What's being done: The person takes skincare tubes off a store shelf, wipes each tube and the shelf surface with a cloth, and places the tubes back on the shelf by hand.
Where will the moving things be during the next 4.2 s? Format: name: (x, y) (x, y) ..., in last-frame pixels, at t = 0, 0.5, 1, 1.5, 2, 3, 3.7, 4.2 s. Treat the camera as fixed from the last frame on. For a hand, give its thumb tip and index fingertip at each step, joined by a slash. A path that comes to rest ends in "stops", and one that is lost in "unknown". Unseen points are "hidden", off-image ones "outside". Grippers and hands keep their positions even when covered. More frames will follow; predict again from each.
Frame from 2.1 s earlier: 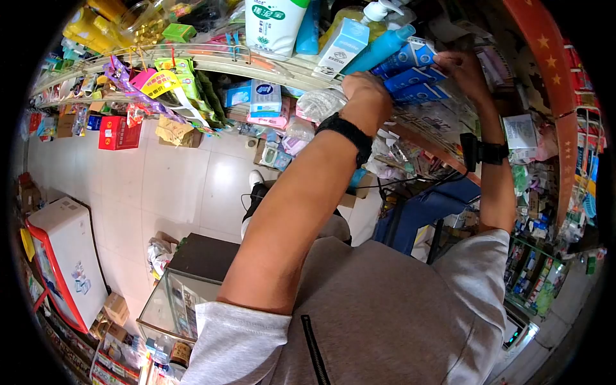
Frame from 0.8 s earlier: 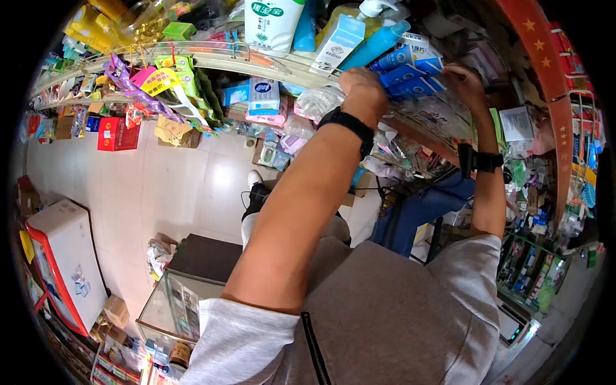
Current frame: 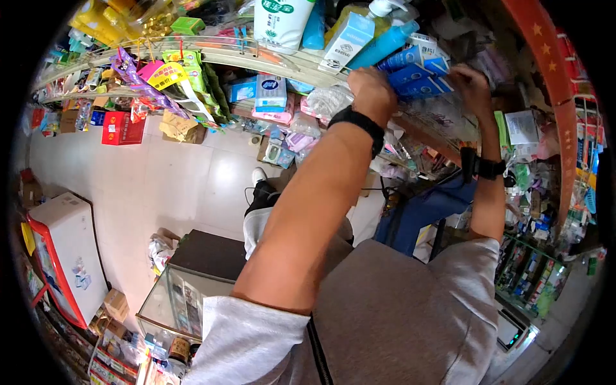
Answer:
grey-white cloth: (327, 100) (320, 98) (320, 97) (318, 99) (315, 99) (363, 162) (388, 163) (416, 154)
bunch of blue skincare tubes: (415, 74) (411, 74) (413, 76) (410, 77) (409, 77) (423, 105) (416, 108) (457, 103)
blue skincare tube: hidden hidden hidden hidden hidden (428, 58) (460, 70) (497, 101)
left hand: (383, 93)/(378, 85) (386, 98)/(372, 84) (385, 92)/(372, 83) (384, 94)/(371, 85) (381, 94)/(371, 83) (374, 133)/(368, 108) (410, 137)/(394, 109) (441, 119)/(430, 104)
right hand: (452, 74)/(449, 71) (425, 55)/(418, 50) (436, 62)/(426, 57) (437, 63)/(436, 69) (440, 67)/(448, 77) (447, 47)/(441, 41) (480, 68)/(475, 57) (516, 101)/(515, 94)

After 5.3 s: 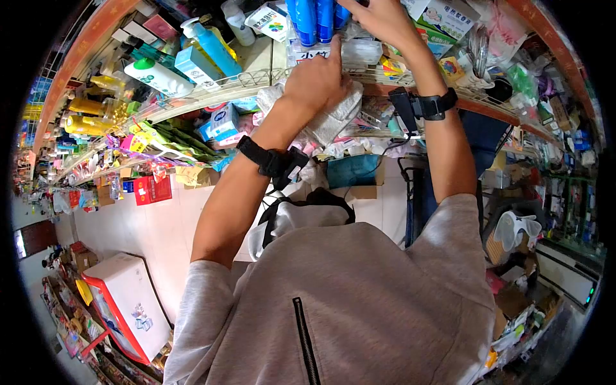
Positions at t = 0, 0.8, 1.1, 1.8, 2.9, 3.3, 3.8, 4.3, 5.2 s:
grey-white cloth: (335, 116) (349, 106) (356, 106) (243, 153) (158, 198) (158, 199) (155, 205) (163, 204) (161, 202)
blue skincare tube: (343, 13) (338, 11) (348, 6) (312, 104) (160, 202) (159, 203) (165, 190) (153, 197) (147, 171)
left hand: (349, 78)/(331, 37) (353, 67)/(334, 33) (360, 73)/(341, 36) (223, 147)/(233, 129) (142, 182)/(156, 167) (145, 194)/(155, 188) (150, 209)/(151, 200) (154, 197)/(160, 180) (150, 192)/(159, 179)
right hand: outside outside outside (347, 73)/(324, 80) (156, 197)/(162, 186) (154, 200)/(158, 189) (157, 190)/(167, 182) (144, 195)/(156, 184) (148, 201)/(143, 195)

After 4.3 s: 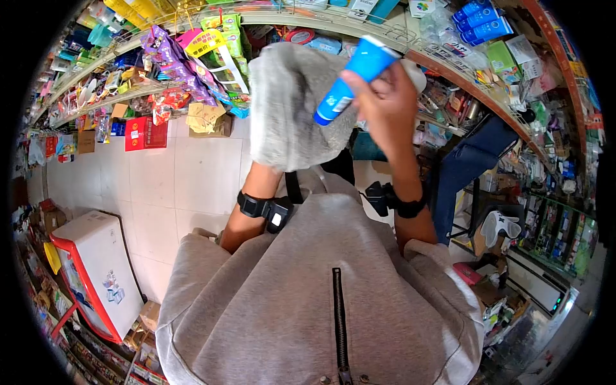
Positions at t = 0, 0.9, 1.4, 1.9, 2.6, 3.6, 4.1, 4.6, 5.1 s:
grey-white cloth: (294, 106) (280, 105) (266, 110) (256, 96) (206, 106) (244, 108) (211, 113) (249, 119) (250, 123)
blue skincare tube: (354, 80) (276, 56) (269, 74) (266, 88) (291, 159) (274, 129) (285, 141) (275, 142) (278, 136)
left hand: (293, 89)/(295, 75) (271, 85)/(287, 75) (281, 87)/(295, 70) (236, 88)/(250, 72) (176, 95)/(190, 75) (227, 93)/(239, 80) (182, 90)/(193, 78) (228, 106)/(240, 96) (229, 106)/(243, 95)
right hand: (349, 70)/(366, 68) (310, 86)/(310, 74) (296, 100)/(295, 78) (288, 116)/(285, 98) (307, 169)/(310, 162) (288, 149)/(290, 131) (309, 154)/(302, 149) (298, 130)/(283, 159) (313, 140)/(312, 129)

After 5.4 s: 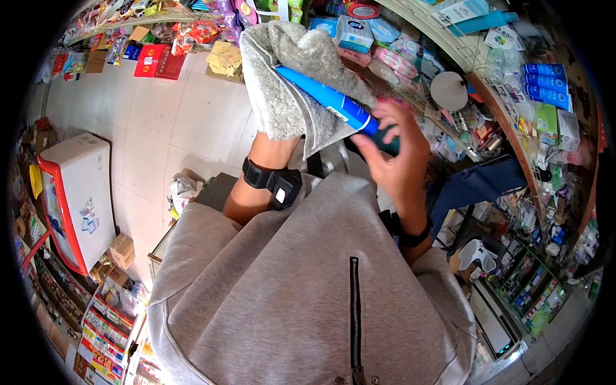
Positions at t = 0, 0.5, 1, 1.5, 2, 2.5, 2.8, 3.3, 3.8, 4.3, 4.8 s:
grey-white cloth: (294, 82) (244, 63) (292, 78) (322, 109) (314, 105) (323, 110) (322, 130) (328, 113) (306, 98) (315, 104) (291, 98)
blue skincare tube: (327, 98) (354, 103) (307, 79) (319, 62) (320, 62) (370, 94) (372, 100) (381, 80) (371, 88) (367, 70) (349, 83)
left hand: (279, 63)/(297, 54) (214, 37)/(237, 22) (267, 58)/(292, 48) (301, 77)/(323, 71) (305, 69)/(333, 63) (334, 69)/(352, 62) (314, 75)/(354, 72) (353, 90)/(359, 83) (324, 66)/(333, 62) (332, 73)/(337, 66) (294, 59)/(311, 56)
right hand: (362, 126)/(378, 108) (368, 143)/(380, 121) (347, 138)/(355, 112) (348, 121)/(373, 107) (355, 131)/(373, 125) (364, 73)/(358, 63) (380, 91)/(369, 67) (367, 88)/(375, 61) (382, 85)/(373, 56) (359, 77)/(355, 57) (351, 84)/(344, 57)

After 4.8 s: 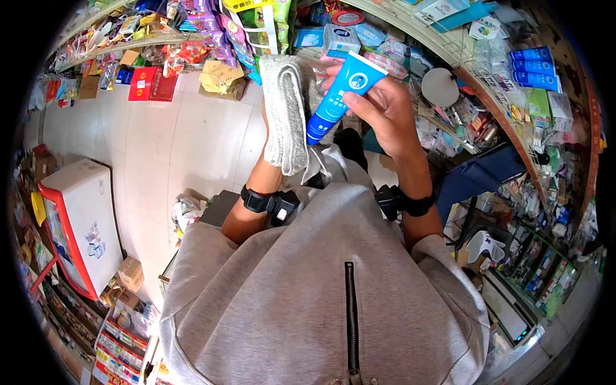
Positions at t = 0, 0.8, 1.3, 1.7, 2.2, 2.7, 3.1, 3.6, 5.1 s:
grey-white cloth: (287, 114) (285, 95) (273, 89) (283, 105) (279, 90) (295, 107) (307, 103) (285, 99) (273, 92)
blue skincare tube: (342, 96) (314, 98) (332, 136) (328, 119) (334, 124) (338, 117) (338, 123) (323, 135) (323, 141)
left hand: (286, 75)/(302, 71) (300, 88)/(311, 83) (258, 83)/(271, 72) (286, 101)/(295, 92) (259, 83)/(268, 71) (279, 76)/(286, 66) (316, 78)/(317, 73) (275, 70)/(287, 61) (238, 69)/(268, 53)
right hand: (343, 97)/(334, 71) (320, 109)/(318, 86) (341, 135)/(335, 115) (333, 126)/(330, 102) (347, 146)/(331, 125) (345, 135)/(328, 120) (335, 138)/(332, 125) (342, 158)/(329, 123) (344, 166)/(341, 142)

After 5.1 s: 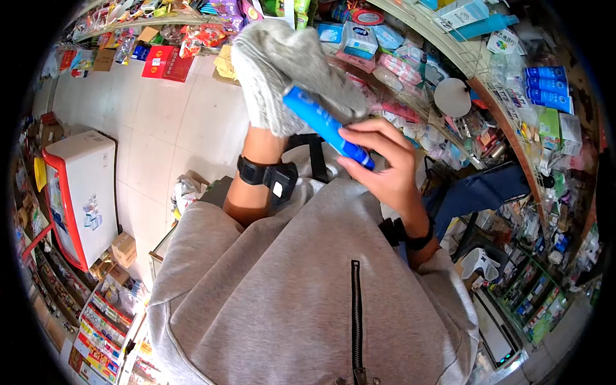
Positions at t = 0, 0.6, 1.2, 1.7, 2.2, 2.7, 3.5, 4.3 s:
grey-white cloth: (284, 75) (288, 74) (300, 64) (307, 78) (307, 80) (322, 87) (309, 101) (386, 111)
blue skincare tube: (327, 127) (358, 85) (318, 91) (341, 59) (368, 64) (416, 67) (462, 70) (503, 145)
left hand: (252, 49)/(283, 37) (254, 68)/(273, 53) (294, 64)/(312, 54) (317, 63)/(333, 55) (295, 62)/(308, 50) (301, 72)/(311, 58) (279, 81)/(295, 75) (394, 79)/(403, 85)
right hand: (346, 155)/(345, 130) (384, 121)/(383, 92) (341, 112)/(344, 89) (366, 91)/(357, 71) (394, 93)/(375, 77) (425, 94)/(416, 70) (468, 81)/(465, 62) (503, 141)/(509, 132)

